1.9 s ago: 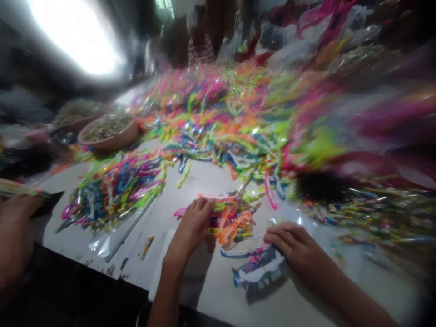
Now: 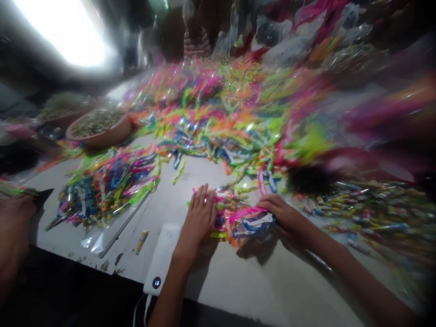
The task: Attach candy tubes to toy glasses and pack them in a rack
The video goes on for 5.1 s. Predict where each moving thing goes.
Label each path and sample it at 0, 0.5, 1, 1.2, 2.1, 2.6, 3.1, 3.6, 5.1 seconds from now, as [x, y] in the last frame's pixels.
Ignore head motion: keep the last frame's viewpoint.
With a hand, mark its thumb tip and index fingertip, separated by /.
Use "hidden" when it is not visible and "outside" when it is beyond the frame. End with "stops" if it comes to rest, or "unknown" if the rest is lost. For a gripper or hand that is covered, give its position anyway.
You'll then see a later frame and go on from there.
bunch of blue and pink toy glasses: [251, 222] [275, 197] [275, 221] [268, 225] [213, 218] [206, 220] stops
orange toy glasses: [233, 236] [227, 216] [240, 231] [232, 237] hidden hidden [213, 207] stops
neon yellow toy glasses: [179, 172] [179, 172] [179, 172] [179, 172] [179, 172] [178, 169] [200, 186] [242, 219] [268, 251]
candy tube: hidden hidden hidden hidden hidden hidden [318, 213] [306, 232] [274, 258]
left hand: [212, 207]/[216, 196] [229, 224]/[227, 216] [223, 234]/[225, 232] [217, 234]/[215, 235] [217, 239]/[225, 219] [197, 169]/[191, 166] unknown
right hand: [269, 220]/[255, 210] [262, 221]/[258, 222] [274, 233]/[263, 215] [274, 239]/[258, 219] [234, 225]/[223, 211] [247, 225]/[242, 213] [315, 213]/[311, 205] [318, 227]/[307, 223] [276, 264]/[268, 255]

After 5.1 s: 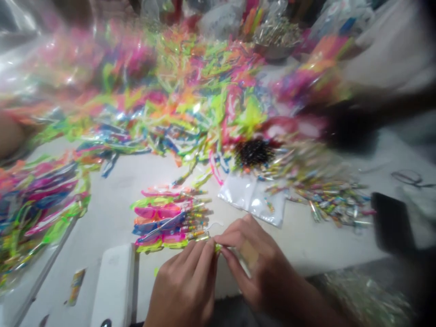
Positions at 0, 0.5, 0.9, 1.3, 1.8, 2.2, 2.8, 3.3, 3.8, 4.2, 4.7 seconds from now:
neon yellow toy glasses: [210, 249] [159, 202] stops
neon yellow toy glasses: [201, 178] [201, 178] [201, 178] [201, 172] [196, 190] [178, 214] [188, 222] [188, 237] [186, 242] [177, 241] [167, 242]
candy tube: [222, 247] [194, 198] hidden hidden hidden hidden hidden hidden hidden hidden hidden
candy tube: hidden hidden hidden [278, 180] [281, 207] [265, 218] [228, 236] [237, 237] [246, 242] [237, 240] [229, 242]
candy tube: hidden hidden hidden hidden hidden hidden hidden [239, 225] [250, 228] [235, 224] [227, 227]
left hand: [207, 260]/[219, 250] [164, 226]/[174, 205] [189, 190]/[193, 181] [202, 178]/[201, 181] [194, 201]/[183, 192] [169, 208]/[169, 210] [178, 212]/[190, 209] [201, 237]/[180, 221] [205, 243]/[181, 230] [195, 238]/[175, 228] [181, 240]/[157, 232]
right hand: [225, 252]/[215, 248] [284, 208]/[259, 202] [282, 192]/[273, 189] [276, 180]/[272, 179] [289, 201]/[275, 203] [265, 210]/[255, 203] [228, 232]/[216, 236] [232, 231]/[224, 230] [227, 242]/[232, 233] [216, 236]/[221, 231] [202, 243]/[210, 235]

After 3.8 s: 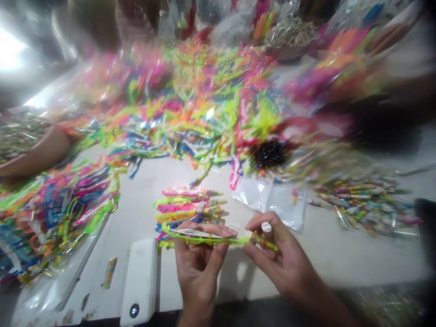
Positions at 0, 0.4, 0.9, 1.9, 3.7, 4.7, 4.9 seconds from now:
neon yellow toy glasses: [204, 237] [197, 237] [188, 238] [180, 202] [177, 217] stops
pink toy glasses: [236, 173] [236, 173] [236, 173] [236, 173] [279, 256] [273, 265] [268, 261]
candy tube: [263, 243] [253, 240] [245, 242] [212, 207] [216, 211] stops
candy tube: [266, 228] [251, 224] [243, 226] hidden [298, 240] [281, 250] [274, 248]
left hand: [222, 239]/[200, 226] [213, 235]/[194, 224] [201, 235]/[179, 227] [183, 224]/[166, 204] [272, 272]/[278, 253] [261, 275]/[268, 256] [253, 271]/[260, 252]
right hand: [244, 240]/[248, 232] [233, 234]/[237, 230] [219, 240]/[226, 234] [206, 207]/[199, 205] [300, 234]/[290, 230] [282, 264]/[268, 243] [276, 261]/[263, 238]

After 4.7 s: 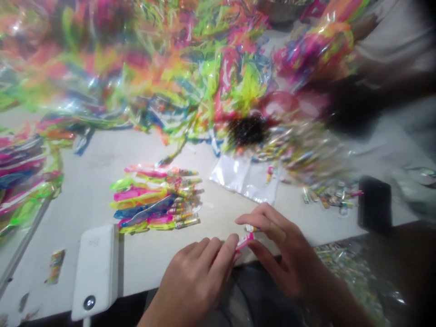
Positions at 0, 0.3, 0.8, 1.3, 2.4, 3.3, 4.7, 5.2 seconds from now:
pink toy glasses: [241, 243] [237, 239] [230, 235] [118, 203] [133, 214] stops
bunch of candy tubes: hidden hidden hidden hidden hidden hidden [280, 146] [280, 182]
left hand: [229, 255]/[237, 236] [221, 252]/[230, 233] [212, 253]/[223, 232] [137, 209]/[150, 189] [169, 224]/[184, 213] [239, 163]/[241, 155] [250, 168]/[249, 163] [245, 156]/[243, 156]
right hand: [250, 242]/[238, 223] [244, 239]/[234, 218] [238, 235]/[235, 236] [281, 178]/[263, 169] [261, 171]/[258, 163] [258, 158]/[258, 151] [271, 154]/[268, 148] [278, 180]/[267, 175]

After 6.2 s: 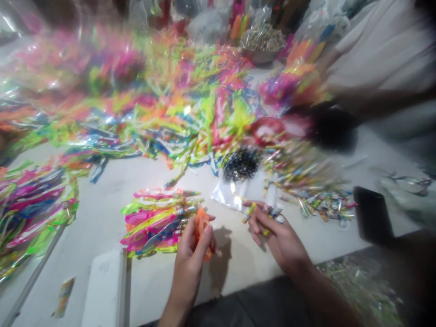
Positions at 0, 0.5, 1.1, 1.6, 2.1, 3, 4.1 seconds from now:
orange toy glasses: [203, 232] [225, 252] [224, 250] [226, 249] [225, 247] [219, 244] [225, 259]
bunch of candy tubes: [266, 215] [268, 197] [264, 188] [247, 206] [250, 217] [236, 189] [242, 235]
left hand: [212, 226]/[212, 221] [231, 244]/[235, 243] [229, 241]/[233, 239] [231, 242]/[237, 241] [233, 241]/[238, 243] [226, 240]/[227, 246] [226, 246]/[233, 229]
right hand: [254, 209]/[246, 207] [260, 186]/[254, 184] [260, 192]/[258, 183] [250, 197]/[233, 199] [246, 212]/[240, 211] [230, 185]/[231, 190] [233, 221]/[227, 223]

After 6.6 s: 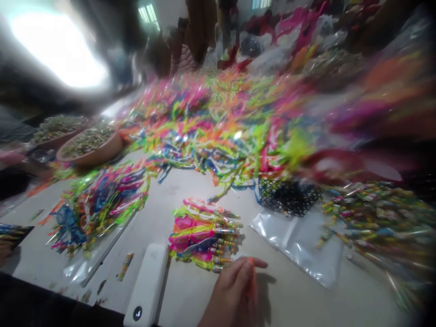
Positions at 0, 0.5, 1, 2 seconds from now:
orange toy glasses: [253, 280] [245, 273] [243, 267] [238, 295]
bunch of candy tubes: hidden hidden [279, 269] [267, 317]
left hand: [251, 259]/[264, 267] [246, 256]/[263, 263] [242, 271]/[246, 258] [236, 301]/[244, 286]

